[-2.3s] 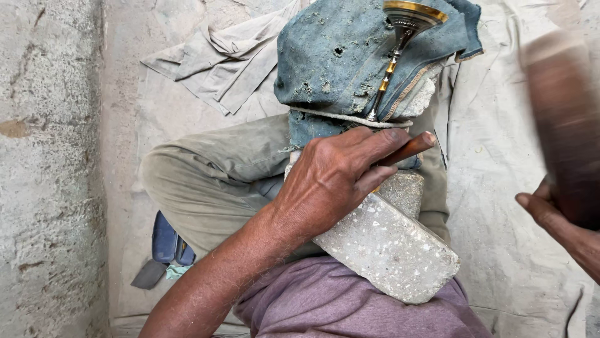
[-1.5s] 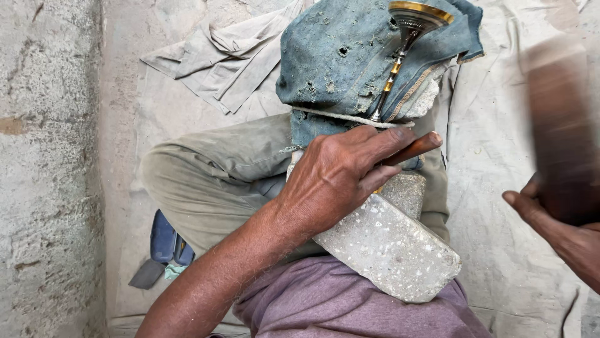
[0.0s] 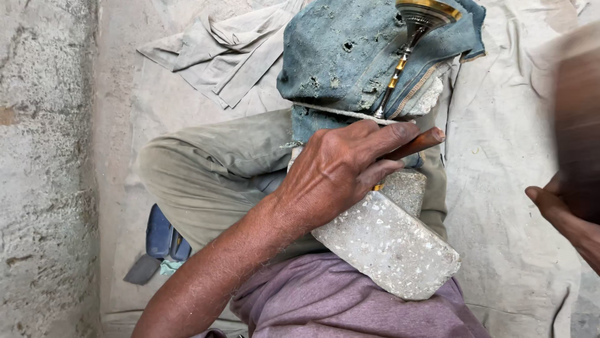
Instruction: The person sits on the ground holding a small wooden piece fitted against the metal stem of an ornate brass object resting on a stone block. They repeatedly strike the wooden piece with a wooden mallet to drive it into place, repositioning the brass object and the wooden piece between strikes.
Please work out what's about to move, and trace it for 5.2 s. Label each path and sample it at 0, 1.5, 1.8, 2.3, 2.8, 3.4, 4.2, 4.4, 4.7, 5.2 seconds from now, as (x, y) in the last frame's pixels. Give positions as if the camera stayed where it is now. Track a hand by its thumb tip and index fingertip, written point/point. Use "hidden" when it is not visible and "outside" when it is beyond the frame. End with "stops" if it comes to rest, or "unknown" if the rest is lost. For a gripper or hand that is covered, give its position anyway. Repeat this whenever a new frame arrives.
wooden mallet stick: (579, 127) (580, 124) (504, 156) (471, 167) (419, 159) (419, 161) (442, 181) (488, 170) (472, 181) (495, 162)
small brown chisel: (413, 146) (407, 144) (407, 143) (303, 142) hidden hidden (367, 157) (376, 151) (382, 158) (372, 158)
ornate black and brass goblet: (386, 97) (386, 97) (386, 97) (386, 97) (363, 103) (369, 100) stops
left hand: (396, 169)/(412, 127) (394, 169)/(408, 124) (387, 170)/(404, 131) (333, 155)/(328, 133) (331, 170)/(334, 137) (202, 147)/(206, 133) (370, 179)/(380, 142) (377, 177)/(386, 136) (377, 181)/(391, 143) (371, 172)/(377, 141)
right hand: (525, 198)/(541, 185) (519, 197)/(536, 165) (519, 191)/(562, 146) (439, 191)/(454, 173) (400, 191)/(412, 173) (400, 189)/(410, 175) (425, 201)/(435, 174) (440, 213)/(459, 177) (429, 221)/(443, 201) (455, 210)/(460, 204)

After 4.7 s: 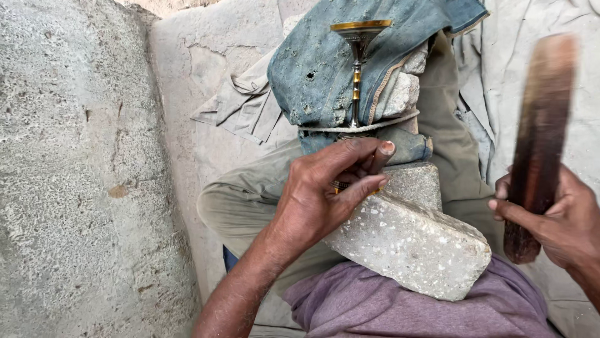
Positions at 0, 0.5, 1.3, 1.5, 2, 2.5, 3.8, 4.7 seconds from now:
wooden mallet stick: (540, 148) (559, 120) (481, 137) (484, 137) (499, 133) (515, 122) (571, 126) (525, 161)
small brown chisel: (380, 160) (373, 161) (377, 156) (379, 157) (382, 155) (385, 154) (396, 158) (399, 167)
left hand: (382, 183)/(382, 143) (379, 174)/(371, 144) (380, 173)/(373, 143) (381, 175)/(375, 141) (381, 176)/(376, 141) (381, 175)/(384, 138) (382, 183)/(393, 136) (384, 188)/(406, 146)
right hand: (495, 206)/(508, 180) (522, 188)/(525, 180) (555, 169)/(525, 144) (552, 163)/(531, 132) (545, 164)/(527, 142) (544, 163)/(528, 144) (568, 180)/(572, 161) (533, 195)/(542, 181)

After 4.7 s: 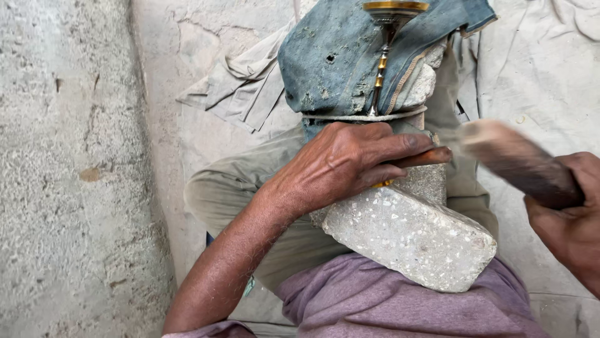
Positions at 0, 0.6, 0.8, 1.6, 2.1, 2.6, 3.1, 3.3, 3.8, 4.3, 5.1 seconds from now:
wooden mallet stick: (521, 163) (518, 170) (519, 170) (554, 217) (551, 213) (580, 91) (576, 124) (585, 133) (568, 73) (526, 97) (508, 82)
small brown chisel: (420, 159) (420, 164) (419, 165) (334, 150) (305, 134) (363, 97) (397, 103) (403, 104) (412, 111) (414, 108) (410, 101)
ornate black and brass goblet: (376, 96) (376, 96) (376, 96) (377, 96) (380, 82) stops
left hand: (401, 180)/(430, 138) (403, 183)/(431, 144) (403, 184)/(431, 143) (368, 183)/(341, 136) (313, 152)/(316, 129) (375, 122)/(377, 90) (400, 138)/(406, 89) (400, 136)/(405, 85) (402, 141)/(410, 89) (403, 142)/(416, 90) (401, 134)/(413, 78)
right hand: (526, 196)/(537, 183) (527, 194)/(540, 192) (527, 189)/(539, 186) (518, 198)/(529, 210) (506, 198)/(517, 206) (534, 161)/(550, 143) (522, 155)/(538, 134) (536, 144)/(552, 129) (555, 147)/(549, 140) (553, 145)/(546, 131) (541, 127)/(544, 99)

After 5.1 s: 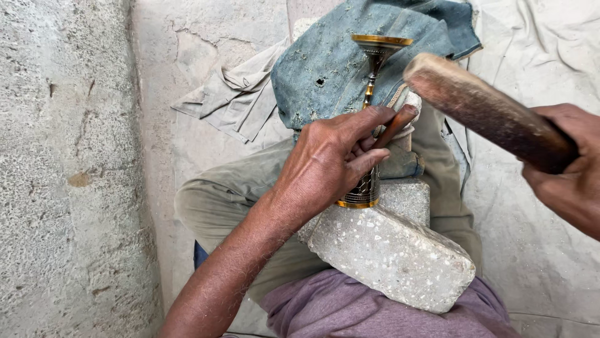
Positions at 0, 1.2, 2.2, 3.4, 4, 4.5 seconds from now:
wooden mallet stick: (489, 111) (570, 100) (543, 105) (472, 98) (529, 99) (535, 89)
right hand: (520, 156)/(523, 129) (519, 159)/(528, 148) (537, 160)/(542, 138) (526, 144)/(505, 112) (550, 155)/(545, 145) (550, 152)/(546, 136)

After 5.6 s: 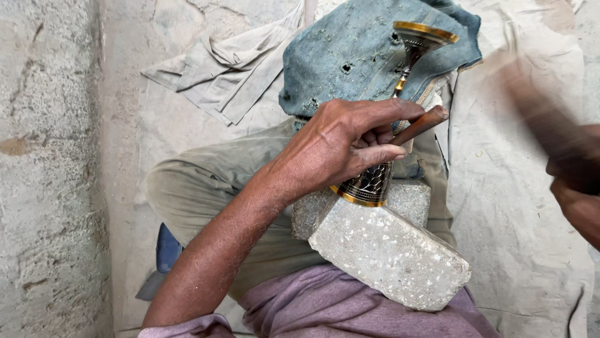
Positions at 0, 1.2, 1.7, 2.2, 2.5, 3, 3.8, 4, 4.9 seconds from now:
wooden mallet stick: (548, 122) (390, 134) (378, 138) (553, 169) (498, 126) (496, 138) (504, 142) (552, 72) (540, 109)
small brown chisel: (416, 128) (362, 190) (344, 166) (380, 147) (386, 149) stops
ornate black and brass goblet: (395, 96) (378, 154) (386, 114) stops
left hand: (402, 161)/(426, 112) (349, 201)/(358, 178) (348, 187)/(346, 155) (381, 177)/(379, 129) (383, 177)/(382, 131) stops
right hand: (542, 173)/(543, 160) (382, 191)/(382, 148) (379, 192)/(406, 166) (489, 198)/(513, 190) (499, 185)/(525, 179) (506, 178)/(531, 174) (517, 181)/(542, 179) (523, 181)/(547, 181) (534, 181)/(559, 184)

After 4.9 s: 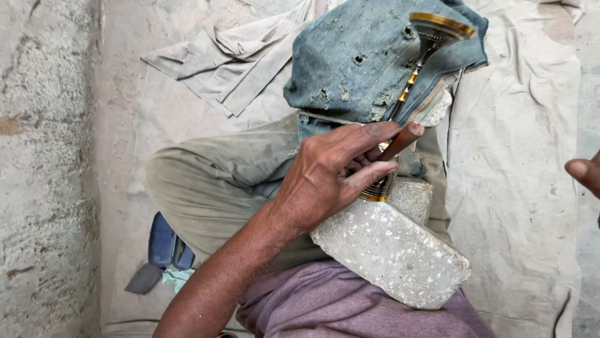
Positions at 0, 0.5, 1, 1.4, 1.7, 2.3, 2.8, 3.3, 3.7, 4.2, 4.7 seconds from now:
wooden mallet stick: (541, 113) (534, 131) (557, 215) (566, 113) (535, 136) (523, 138) (577, 116) (569, 218) (528, 142) (584, 192) (556, 129)
small brown chisel: (399, 143) (395, 158) (414, 137) (415, 142) stops
left hand: (393, 174)/(399, 125) (393, 175)/(405, 135) (401, 170)/(417, 118) (401, 173)/(417, 121) (402, 173)/(418, 125) (404, 172)/(422, 126) (403, 173)/(424, 124) (405, 171)/(425, 123) (402, 172)/(423, 125) (399, 168)/(419, 119) (400, 170)/(422, 123)
right hand: (533, 184)/(555, 188) (532, 198)/(555, 204) (530, 197)/(547, 185) (553, 186)/(545, 163) (549, 190)/(541, 178) (537, 187)/(536, 174) (542, 183)/(544, 179) (561, 185)/(571, 186) (555, 182)/(560, 178) (557, 182)/(555, 168) (559, 184)/(550, 158)

